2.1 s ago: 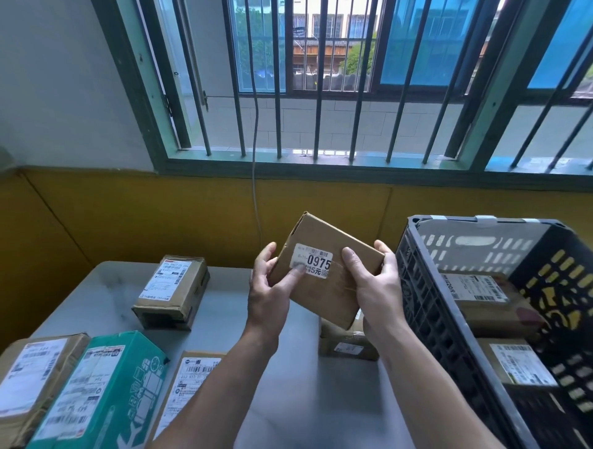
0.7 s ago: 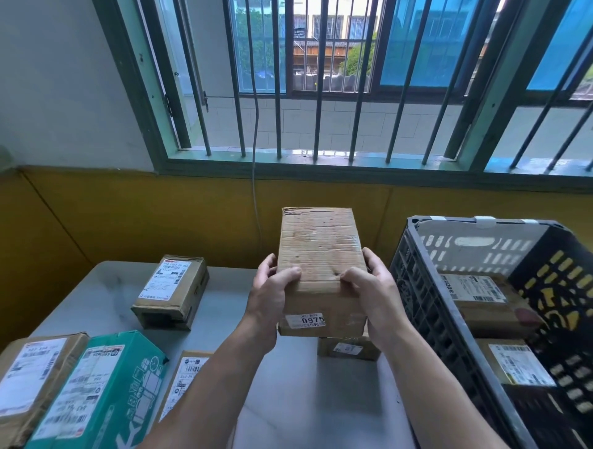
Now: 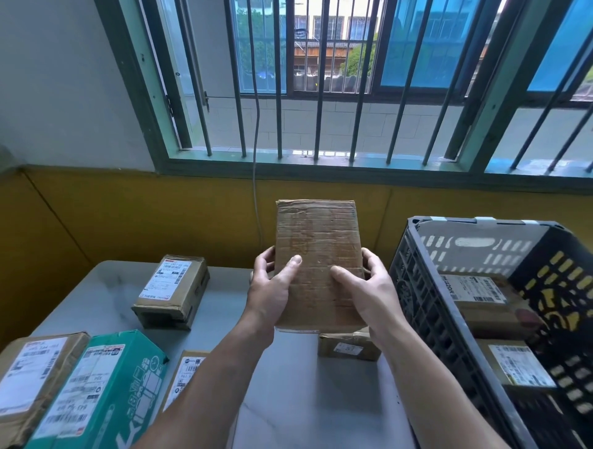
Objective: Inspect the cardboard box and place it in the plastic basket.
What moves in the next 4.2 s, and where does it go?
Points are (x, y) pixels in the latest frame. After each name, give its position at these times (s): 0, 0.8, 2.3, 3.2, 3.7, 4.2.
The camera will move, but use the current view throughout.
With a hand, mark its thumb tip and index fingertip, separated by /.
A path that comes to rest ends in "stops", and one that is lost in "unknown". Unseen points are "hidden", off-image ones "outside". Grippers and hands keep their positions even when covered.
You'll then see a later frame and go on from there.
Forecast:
large cardboard box with 0975 sticker: (319, 266) (320, 284) (318, 280) (317, 270) (317, 271) (318, 281)
left hand: (297, 254)/(280, 244) (294, 251)/(280, 247) (285, 247)/(280, 246) (295, 257)/(279, 247) (299, 255)/(281, 243) (284, 243)/(279, 253)
right hand: (331, 266)/(353, 247) (345, 254)/(353, 252) (350, 250)/(354, 244) (338, 256)/(355, 248) stops

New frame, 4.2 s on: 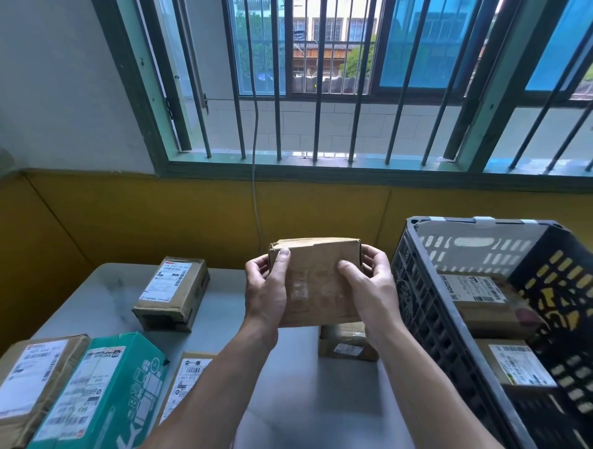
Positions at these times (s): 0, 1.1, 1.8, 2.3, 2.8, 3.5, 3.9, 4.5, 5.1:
large cardboard box with 0975 sticker: (317, 281) (315, 267) (311, 266) (324, 256) (311, 261) (325, 287) (317, 280) (333, 253) (585, 252)
left hand: (282, 244)/(278, 254) (277, 251)/(276, 248) (263, 260)/(275, 252) (301, 250)/(280, 245) (282, 264)/(271, 242) (292, 284)/(297, 252) (279, 272)/(258, 232) (269, 223)/(264, 198) (492, 200)/(457, 171)
right hand: (337, 261)/(351, 247) (349, 252)/(355, 244) (344, 246)/(347, 236) (357, 258)/(367, 247) (365, 252)/(375, 241) (359, 212)/(363, 226) (366, 229)/(360, 238) (403, 205)/(397, 210) outside

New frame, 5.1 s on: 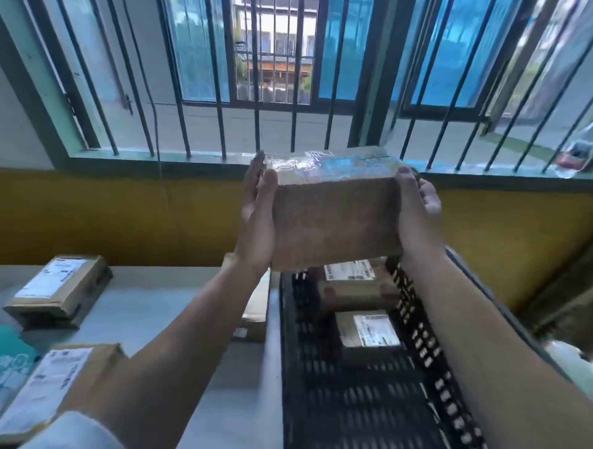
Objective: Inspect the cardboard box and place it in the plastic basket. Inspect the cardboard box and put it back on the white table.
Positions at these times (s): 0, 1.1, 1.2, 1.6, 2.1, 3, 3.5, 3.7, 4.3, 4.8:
large cardboard box with 0975 sticker: (335, 211) (391, 324) (391, 332) (390, 359) (391, 375) (388, 366) (388, 366) (388, 366) (388, 366) hidden
left hand: (272, 173)/(266, 153) (352, 286)/(359, 292) (353, 298)/(365, 305) (355, 321)/(348, 326) (349, 352)/(354, 356) (357, 324)/(345, 309) (293, 277)/(300, 271) (212, 286)/(224, 278) (71, 327)/(85, 322) (36, 358)/(37, 348)
right hand: (402, 167)/(393, 176) (449, 284)/(437, 293) (442, 293)/(434, 303) (436, 317)/(433, 329) (437, 353)/(436, 351) (415, 322)/(403, 311) (313, 282)/(303, 279) (244, 280)/(234, 279) (125, 321)/(125, 316) (80, 369)/(109, 356)

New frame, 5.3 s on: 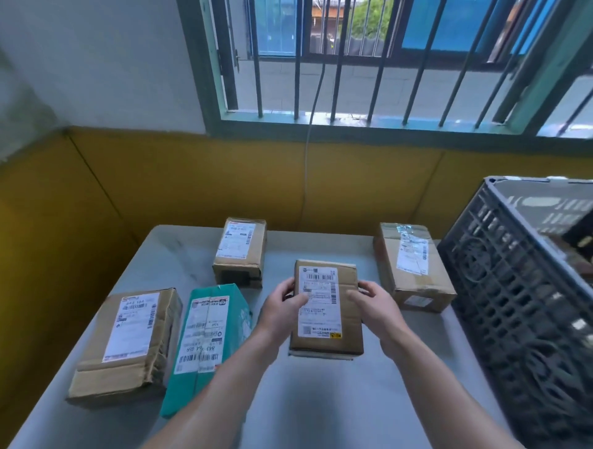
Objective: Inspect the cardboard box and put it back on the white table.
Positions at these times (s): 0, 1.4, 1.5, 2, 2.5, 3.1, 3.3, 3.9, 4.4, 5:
small cardboard box with 9-4-1 sticker: (326, 308) (361, 242) (364, 243) (366, 246) (364, 241) (362, 231) stops
left hand: (307, 289)/(307, 277) (349, 213)/(335, 205) (352, 214)/(339, 203) (356, 205)/(344, 202) (348, 210)/(354, 202) (345, 208)/(327, 186) (347, 211)/(335, 188) (330, 195)/(340, 200) (324, 200)/(354, 218) (345, 193)/(349, 205)
right hand: (345, 292)/(345, 286) (381, 219)/(385, 200) (384, 211)/(387, 196) (389, 212)/(387, 199) (390, 208)/(395, 194) (390, 217)/(388, 193) (384, 212)/(391, 193) (385, 219)/(391, 193) (385, 214)/(389, 201) (395, 211)/(392, 196)

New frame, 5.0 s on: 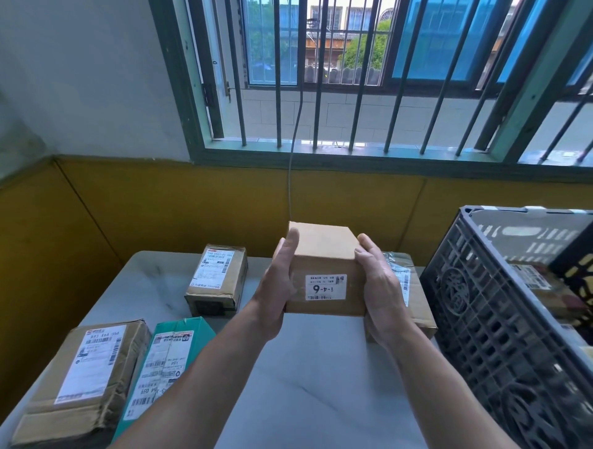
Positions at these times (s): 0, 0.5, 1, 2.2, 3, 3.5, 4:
small cardboard box with 9-4-1 sticker: (325, 268) (320, 266) (321, 266) (321, 287) (318, 284) (317, 279) (314, 285)
left hand: (302, 230)/(313, 239) (296, 244)/(302, 240) (300, 243)/(292, 238) (290, 229)/(294, 240) (280, 241)/(283, 236) (286, 244)/(286, 237) (289, 241)/(280, 228)
right hand: (356, 247)/(357, 230) (347, 258)/(336, 240) (351, 259)/(345, 238) (341, 255)/(343, 239) (342, 249)/(352, 226) (340, 257)/(346, 239) (329, 263)/(333, 256)

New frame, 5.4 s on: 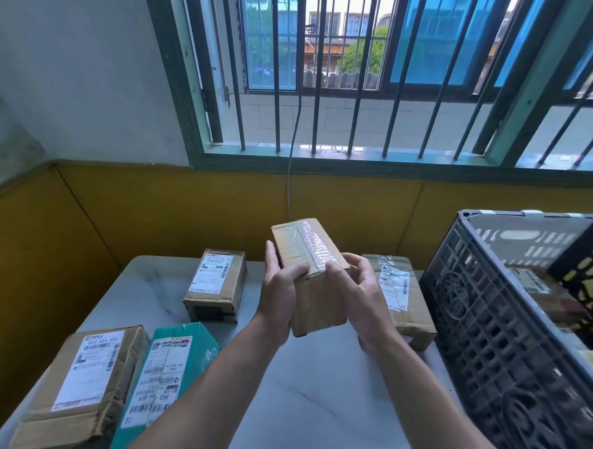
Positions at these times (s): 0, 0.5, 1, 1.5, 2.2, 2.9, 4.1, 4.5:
small cardboard box with 9-4-1 sticker: (311, 276) (312, 268) (316, 270) (319, 282) (316, 282) (315, 272) (317, 277) (316, 264)
left hand: (307, 260)/(280, 235) (308, 259)/(297, 237) (306, 256)/(288, 238) (311, 259)/(294, 241) (309, 255)/(293, 244) (308, 274)/(293, 245) (301, 257)/(289, 246) (300, 255)/(287, 255)
right hand: (324, 262)/(334, 252) (322, 268)/(331, 249) (328, 264)/(337, 254) (327, 261)/(337, 250) (330, 258)/(338, 249) (330, 263)/(339, 254) (345, 249)/(342, 256) (338, 256)/(337, 256)

